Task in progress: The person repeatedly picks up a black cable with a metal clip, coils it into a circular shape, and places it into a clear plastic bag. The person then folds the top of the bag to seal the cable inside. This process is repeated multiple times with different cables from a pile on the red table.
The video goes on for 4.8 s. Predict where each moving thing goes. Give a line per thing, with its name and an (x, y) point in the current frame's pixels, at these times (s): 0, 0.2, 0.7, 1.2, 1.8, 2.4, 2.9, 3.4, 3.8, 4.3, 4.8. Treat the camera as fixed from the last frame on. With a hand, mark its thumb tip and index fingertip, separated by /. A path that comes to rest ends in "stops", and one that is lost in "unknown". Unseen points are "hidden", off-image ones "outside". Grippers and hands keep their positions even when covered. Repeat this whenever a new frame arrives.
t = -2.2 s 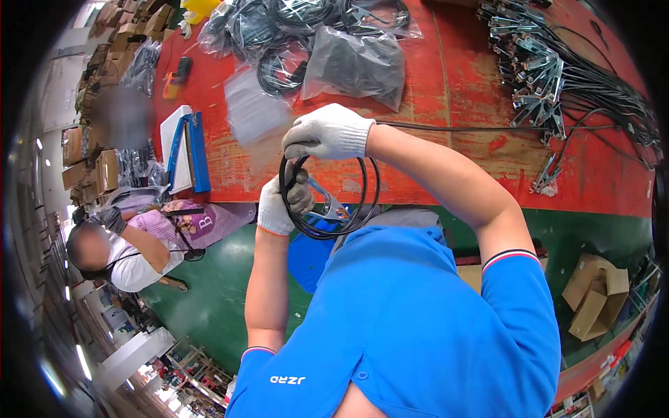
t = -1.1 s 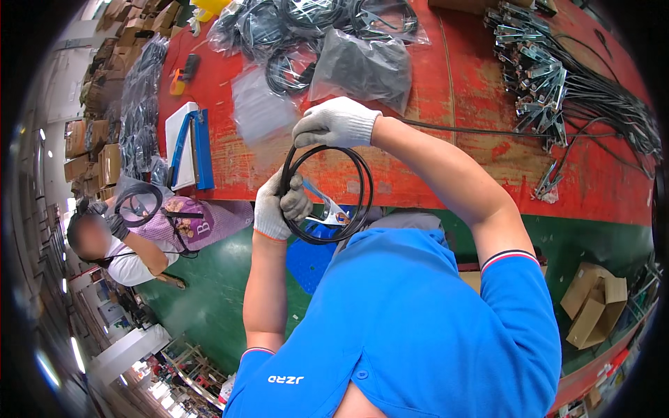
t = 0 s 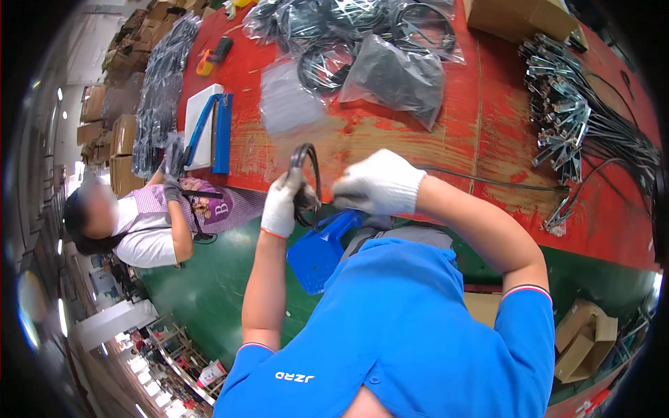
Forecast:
black cable with metal clamp: (306, 186) (346, 206) (281, 205) (330, 201) (344, 213) (348, 165) (356, 159) (361, 162) (352, 171) (335, 177) (337, 179)
left hand: (295, 167)/(305, 183) (316, 177)/(332, 197) (240, 194)/(246, 204) (321, 188)/(327, 193) (340, 201)/(339, 207) (365, 195)/(355, 191) (335, 165)/(324, 152) (359, 162)/(348, 139) (357, 176)/(345, 152) (317, 164)/(306, 154) (305, 145)/(303, 144)
right hand: (344, 204)/(348, 196) (335, 170)/(331, 159) (441, 180)/(439, 172) (348, 224)/(350, 218) (366, 182)/(369, 171) (377, 161)/(386, 159) (391, 145)/(403, 137) (375, 158)/(381, 136) (364, 162)/(367, 139) (350, 163)/(348, 145) (335, 136)/(340, 126)

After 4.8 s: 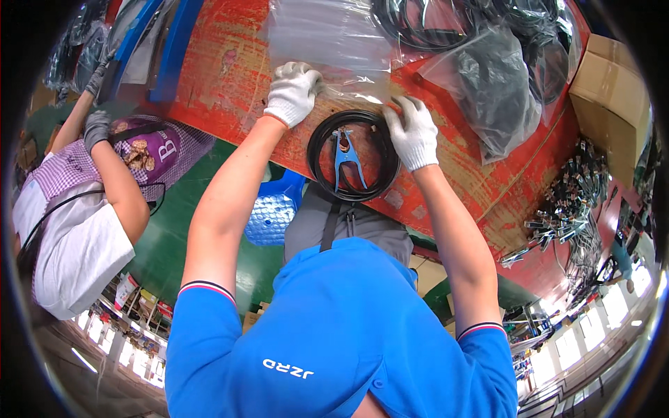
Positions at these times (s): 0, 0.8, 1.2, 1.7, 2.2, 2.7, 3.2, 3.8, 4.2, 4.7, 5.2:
clear plastic bag: (340, 71) (335, 59) (335, 53) (332, 45) (347, 58) (351, 67) (371, 80) (346, 86) (341, 84) (349, 87) (344, 90)
left hand: (320, 86)/(315, 82) (327, 83)/(321, 76) (329, 73)/(324, 71) (332, 74)/(326, 74) (320, 89)/(319, 79) (324, 95)/(311, 91) (333, 87)/(317, 83) (323, 115)/(314, 120) (313, 110)/(317, 119) (306, 113)/(316, 127) (310, 116)/(309, 123)
right hand: (388, 111)/(396, 98) (347, 82)/(344, 88) (347, 90)/(349, 101) (356, 84)/(355, 67) (404, 83)/(403, 77) (404, 88)/(406, 84) (430, 106)/(438, 114) (387, 127)/(390, 137) (385, 120)/(381, 124) (398, 123)/(390, 128) (395, 129)/(393, 131)

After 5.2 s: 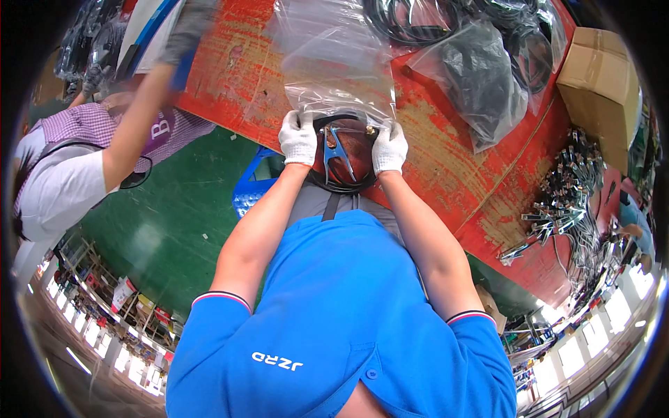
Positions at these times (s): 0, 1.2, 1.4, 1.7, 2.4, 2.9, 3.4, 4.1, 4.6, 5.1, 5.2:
black cable with metal clamp: (342, 153) (343, 151) (342, 149) (340, 148) (346, 150) (340, 144) (318, 79) (269, 57) stops
clear plastic bag: (340, 86) (340, 97) (336, 82) (333, 91) (341, 102) (338, 117) (315, 78) (270, 65) stops
left hand: (307, 110)/(307, 117) (306, 128)/(301, 139) (307, 122)/(300, 140) (300, 134)/(295, 137) (303, 157)/(298, 159) (296, 170)/(292, 172) (231, 75)/(234, 94) (308, 139)/(310, 146) (442, 145)/(435, 153) (500, 216)/(493, 209) (510, 228)/(502, 223)
right hand: (387, 121)/(386, 124) (382, 124)/(384, 130) (378, 119)/(383, 128) (381, 121)/(384, 125) (392, 138)/(399, 143) (390, 148)/(394, 156) (392, 44)/(388, 60) (376, 192)/(380, 192) (505, 247)/(501, 249) (513, 242)/(510, 242) (516, 246)/(511, 245)

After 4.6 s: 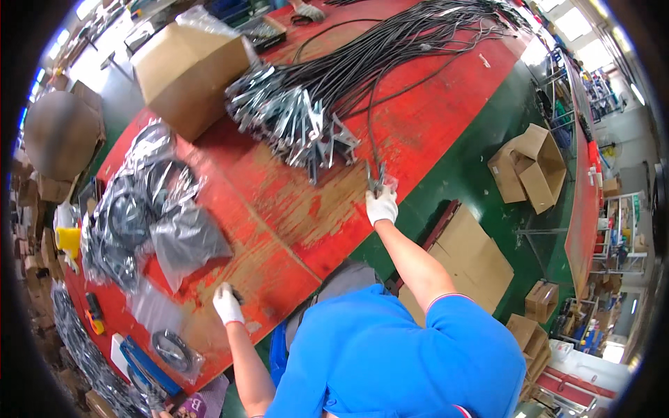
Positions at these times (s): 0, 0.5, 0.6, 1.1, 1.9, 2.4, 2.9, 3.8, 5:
black cable with metal clamp: (377, 183) (378, 177) (380, 175) (394, 183) (245, 252) (149, 365) (217, 377) (224, 361) (200, 382)
left hand: (224, 282)/(231, 288) (303, 220)/(301, 224) (321, 204)/(320, 211) (402, 159)/(401, 172) (209, 287)/(216, 297) (167, 394)/(175, 392) (187, 351)/(197, 351) (181, 367)/(201, 367) (181, 388)/(191, 384)
right hand: (370, 191)/(379, 190) (374, 171)/(379, 172) (376, 170)/(378, 173) (367, 207)/(362, 204) (297, 225)/(297, 213) (266, 257)/(252, 253) (250, 364)/(251, 363) (193, 366)/(195, 356) (274, 352)/(273, 351)

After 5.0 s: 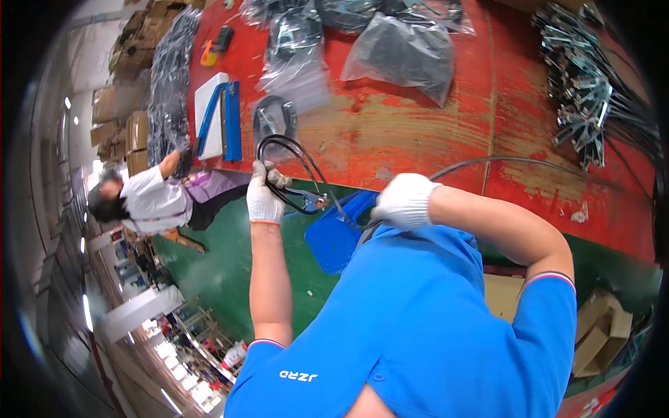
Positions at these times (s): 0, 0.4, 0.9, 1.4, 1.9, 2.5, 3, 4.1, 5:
black cable with metal clamp: (293, 176) (343, 197) (271, 182) (311, 178) (329, 198) (338, 188) (360, 169) (387, 143) (386, 142)
left hand: (252, 162)/(267, 167) (308, 153)/(332, 172) (211, 183)/(224, 191) (279, 154)/(297, 170) (291, 187)/(286, 201) (326, 168)/(340, 179) (357, 145)/(372, 163) (355, 137)/(347, 137) (363, 155)/(353, 148)
right hand: (393, 220)/(390, 217) (331, 186)/(325, 165) (473, 138)/(468, 130) (375, 218)/(376, 210) (424, 120)/(424, 112) (383, 205)/(385, 201) (367, 167)/(369, 158) (417, 145)/(434, 152) (414, 144)/(429, 149)

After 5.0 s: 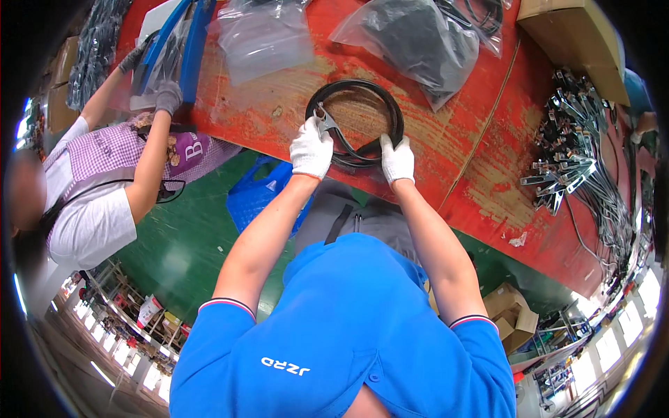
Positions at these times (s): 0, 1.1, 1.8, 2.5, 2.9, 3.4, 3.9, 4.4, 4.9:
black cable with metal clamp: (354, 123) (358, 118) (361, 119) (346, 126) (351, 124) (357, 132) (357, 140) (330, 141) (332, 141)
clear plastic bag: hidden (265, 89) (265, 89) (265, 89) (265, 89) (265, 89) (236, 90) (248, 56) (235, 65)
left hand: (324, 132)/(314, 120) (333, 117)/(336, 96) (344, 112)/(352, 91) (329, 131)/(325, 111) (329, 94)/(323, 87) (338, 103)/(321, 86) (281, 119)/(277, 110) (312, 80)/(310, 78) (303, 77)/(305, 78)
right hand: (386, 135)/(396, 141) (387, 133)/(402, 142) (382, 143)/(394, 142) (365, 131)/(394, 109) (376, 118)/(393, 99) (380, 122)/(396, 100) (390, 120)/(394, 108) (345, 107)/(361, 100) (337, 94)/(345, 95)

